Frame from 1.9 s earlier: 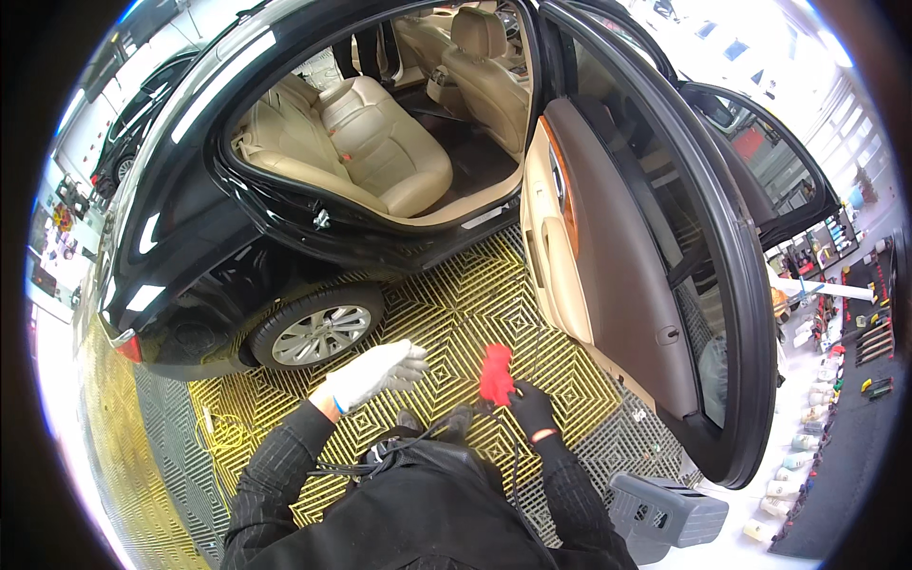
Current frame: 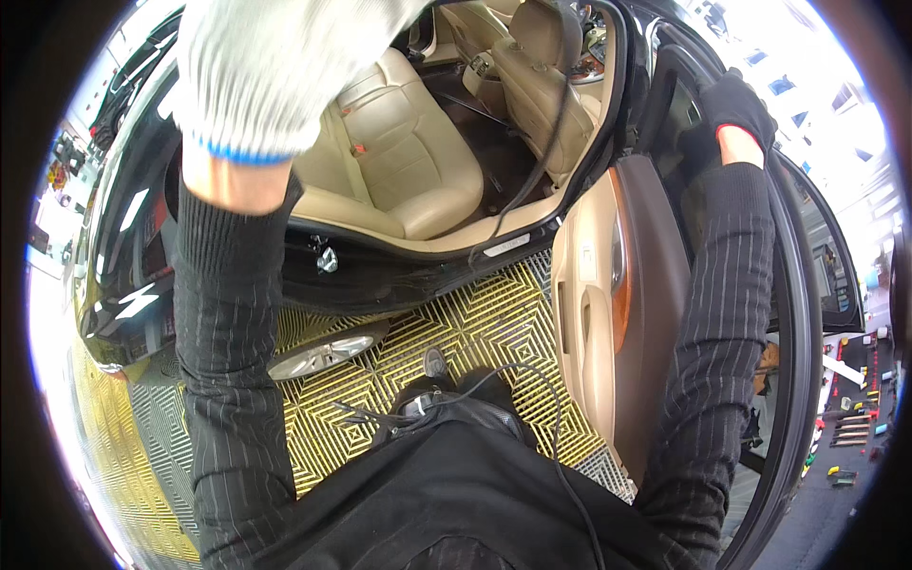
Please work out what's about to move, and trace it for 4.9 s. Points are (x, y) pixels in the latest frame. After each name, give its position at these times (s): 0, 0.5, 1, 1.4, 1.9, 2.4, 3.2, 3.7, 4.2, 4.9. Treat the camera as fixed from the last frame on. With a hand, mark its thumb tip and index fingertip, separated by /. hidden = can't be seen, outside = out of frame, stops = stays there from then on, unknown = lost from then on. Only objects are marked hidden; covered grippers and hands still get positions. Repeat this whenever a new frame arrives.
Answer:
right hand: (703, 77)/(733, 75) (659, 49)/(671, 45) (674, 70)/(686, 74) (666, 92)/(679, 98) (673, 109)/(691, 123) outside outside (644, 3)/(645, 4) outside/(645, 1) outside

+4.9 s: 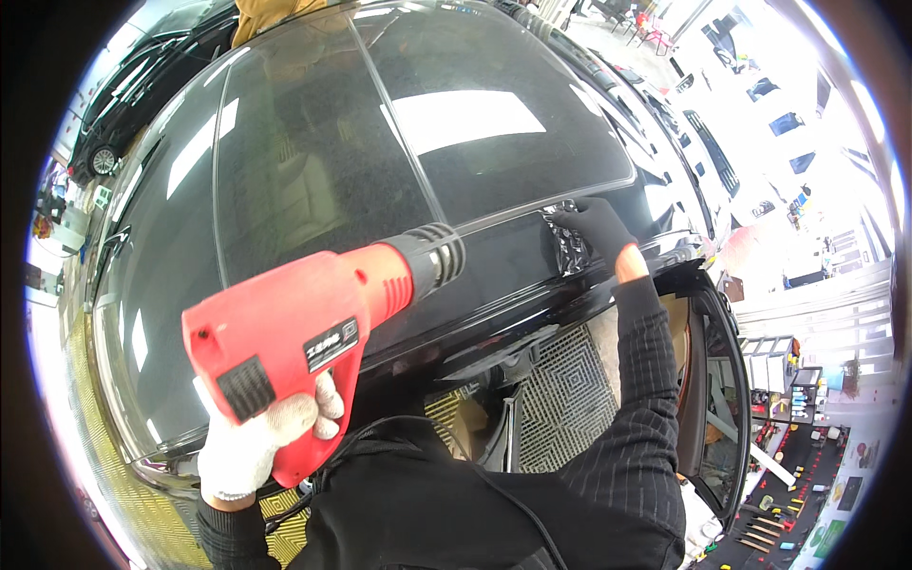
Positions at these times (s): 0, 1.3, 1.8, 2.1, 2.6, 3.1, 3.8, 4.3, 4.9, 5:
red heat gun: (299, 325) (308, 298) (301, 303) (294, 310) (294, 318) (265, 356) (270, 376) stops
crumpled strip of black film: (567, 238) (554, 231) (551, 237) (536, 243) (558, 236) (549, 241) (537, 221) (535, 229) (522, 243) (518, 246)
left hand: (308, 409)/(314, 374) (317, 366)/(335, 347) (309, 369)/(325, 349) (304, 371)/(320, 352) (296, 381)/(313, 357) (270, 440)/(287, 420) (274, 435)/(292, 408) (268, 435)/(287, 414) (269, 443)/(288, 423) (270, 444)/(288, 420)
right hand: (554, 216)/(555, 216) (550, 210)/(556, 208) (550, 218)/(554, 213) (548, 228)/(550, 217) (572, 254)/(582, 239) (571, 247)/(576, 239) (546, 234)/(565, 214) (549, 206)/(562, 203) (548, 219)/(559, 214) (546, 220)/(556, 215)

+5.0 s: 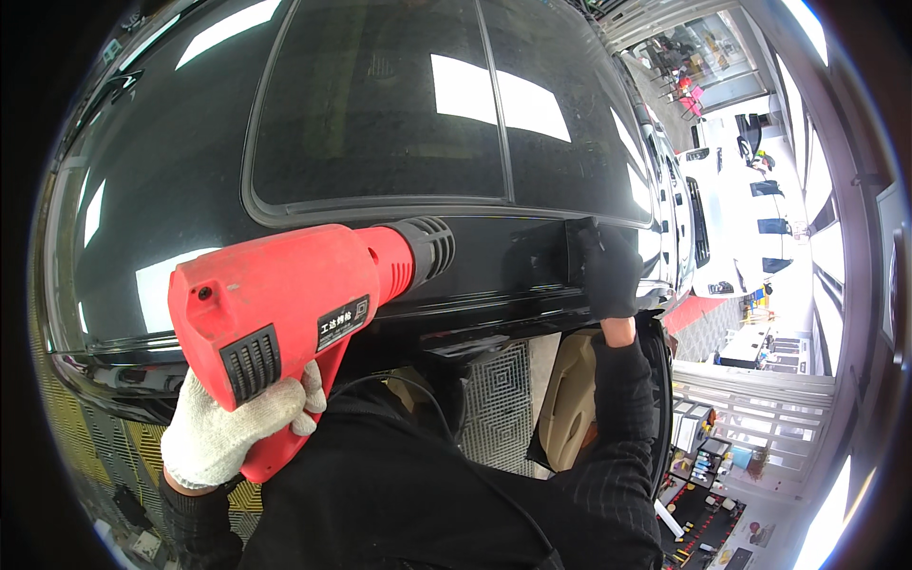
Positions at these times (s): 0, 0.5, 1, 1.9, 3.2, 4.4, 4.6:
red heat gun: (291, 306) (282, 308) (283, 307) (259, 302) (304, 364) (263, 341) (233, 313)
crumpled strip of black film: (577, 249) (571, 251) (556, 247) (567, 244) (558, 249) (547, 250) (544, 252)
left hand: (283, 392)/(305, 362) (279, 389)/(295, 358) (280, 385)/(296, 355) (254, 390)/(271, 345) (295, 447)/(288, 406) (242, 421)/(262, 372) (226, 399)/(252, 359)
right hand: (584, 232)/(591, 231) (576, 226)/(572, 225) (560, 225)/(581, 235) (571, 215)/(573, 230) (568, 212)/(558, 232) (557, 206)/(545, 232) (555, 206)/(542, 235)

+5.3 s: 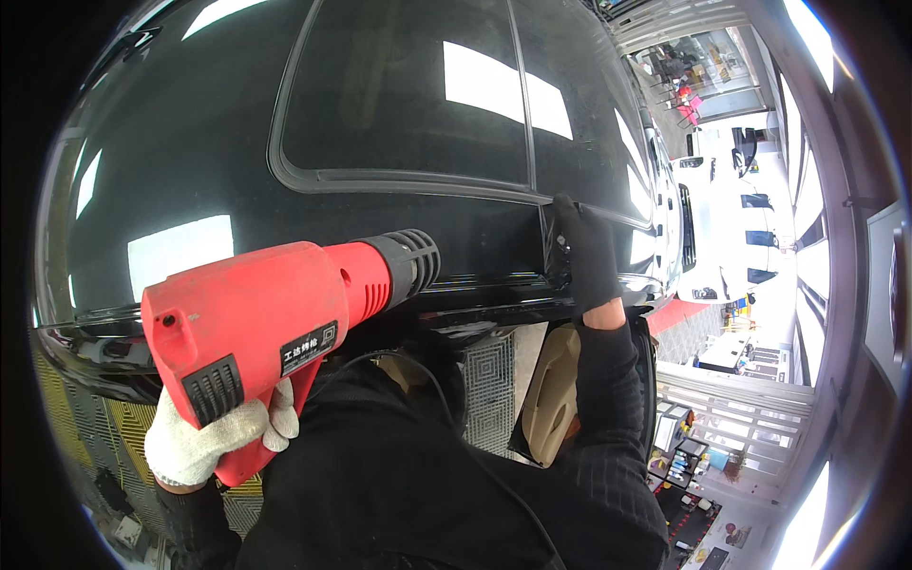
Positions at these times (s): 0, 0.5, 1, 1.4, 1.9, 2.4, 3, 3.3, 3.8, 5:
red heat gun: (268, 325) (280, 319) (279, 315) (281, 313) (254, 305) (271, 285) (262, 295) (265, 318) (266, 318) (251, 332)
crumpled strip of black film: (556, 244) (537, 241) (538, 227) (546, 223) (542, 235) (543, 239) (544, 243) (542, 242) (536, 241) (521, 238)
left hand: (259, 417)/(270, 368) (271, 405)/(283, 371) (274, 399)/(285, 367) (280, 401)/(289, 367) (256, 402)/(265, 349) (273, 381)/(281, 330) (262, 402)/(272, 342) (259, 416)/(272, 367) (258, 413)/(270, 357) (245, 419)/(258, 364)
right hand: (559, 199)/(549, 222) (543, 212)/(551, 215) (533, 233)/(552, 227) (541, 219)/(558, 225) (545, 213)/(551, 223) (546, 215)/(550, 221) (543, 216)/(549, 221) (545, 217)/(548, 220) (544, 221)/(547, 225) (531, 202)/(544, 224)

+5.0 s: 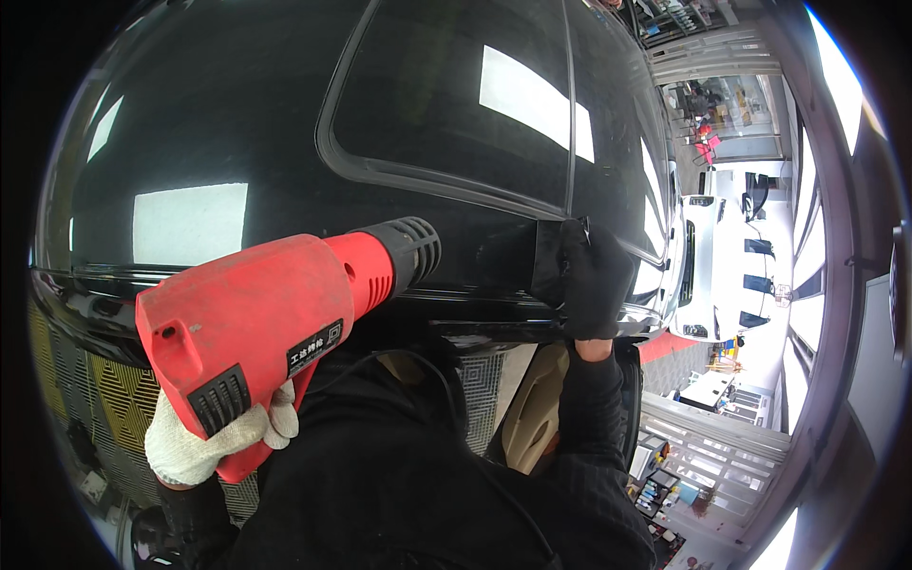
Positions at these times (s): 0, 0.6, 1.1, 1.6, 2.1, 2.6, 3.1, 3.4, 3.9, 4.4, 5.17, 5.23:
red heat gun: (268, 322) (254, 317) (249, 321) (252, 315) (247, 319) (262, 315) (260, 315) (260, 310) (255, 337) (234, 315) (248, 333) (247, 329)
crumpled strip of black film: (551, 259) (548, 255) (514, 232) (525, 230) (550, 227) (542, 249) (532, 260) (531, 263) (528, 258) (528, 255) (512, 243) (511, 243)
left hand: (256, 420)/(269, 356) (243, 413)/(261, 361) (243, 418)/(259, 365) (240, 408)/(253, 356) (243, 414)/(256, 356) (261, 421)/(266, 354) (255, 418)/(264, 353) (259, 417)/(268, 353) (253, 434)/(255, 358) (231, 420)/(247, 351) stops
right hand: (568, 225)/(576, 249) (569, 218)/(557, 224) (512, 211)/(527, 218) (516, 238)/(536, 235) (541, 220)/(559, 225) (540, 222)/(537, 224) (540, 230)/(527, 225) (542, 237)/(530, 225) (531, 240)/(534, 213) (531, 229)/(535, 200) (523, 212)/(528, 174) (523, 211)/(529, 172)

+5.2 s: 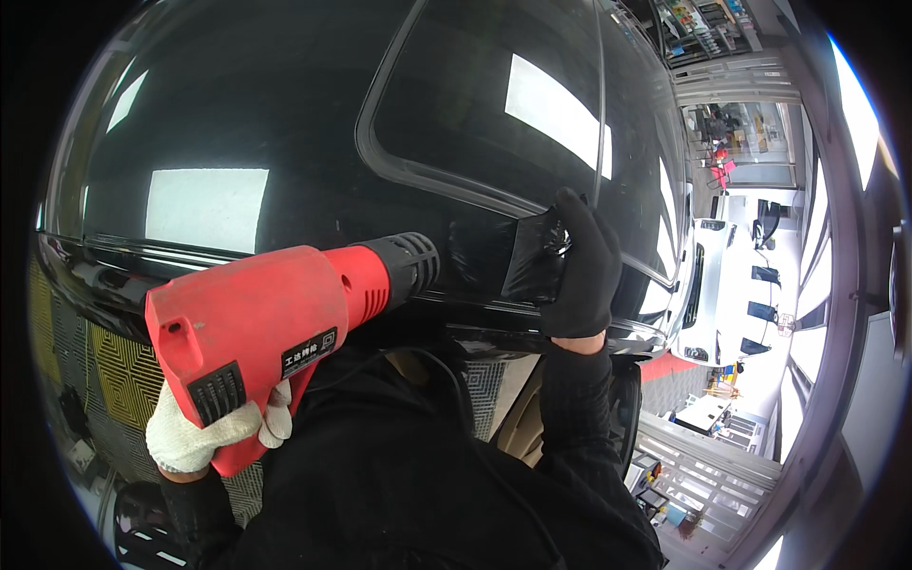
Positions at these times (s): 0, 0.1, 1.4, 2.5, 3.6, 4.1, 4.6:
red heat gun: (268, 325) (267, 321) (228, 313) (147, 325) (175, 332) stops
crumpled strip of black film: (537, 256) (537, 257) (497, 251) (520, 259) (516, 261) (512, 257) (501, 253)
left hand: (246, 410)/(262, 343) (249, 414)/(264, 344) (213, 401)/(241, 359) (138, 431)/(157, 339) (163, 415)/(176, 350) (166, 420)/(188, 359) (166, 413)/(190, 353)
right hand: (550, 227)/(559, 191) (551, 226)/(561, 189) (510, 221)/(521, 232) (529, 229)/(532, 229) (521, 221)/(510, 222) (521, 223)/(508, 212) (524, 198)/(511, 201)

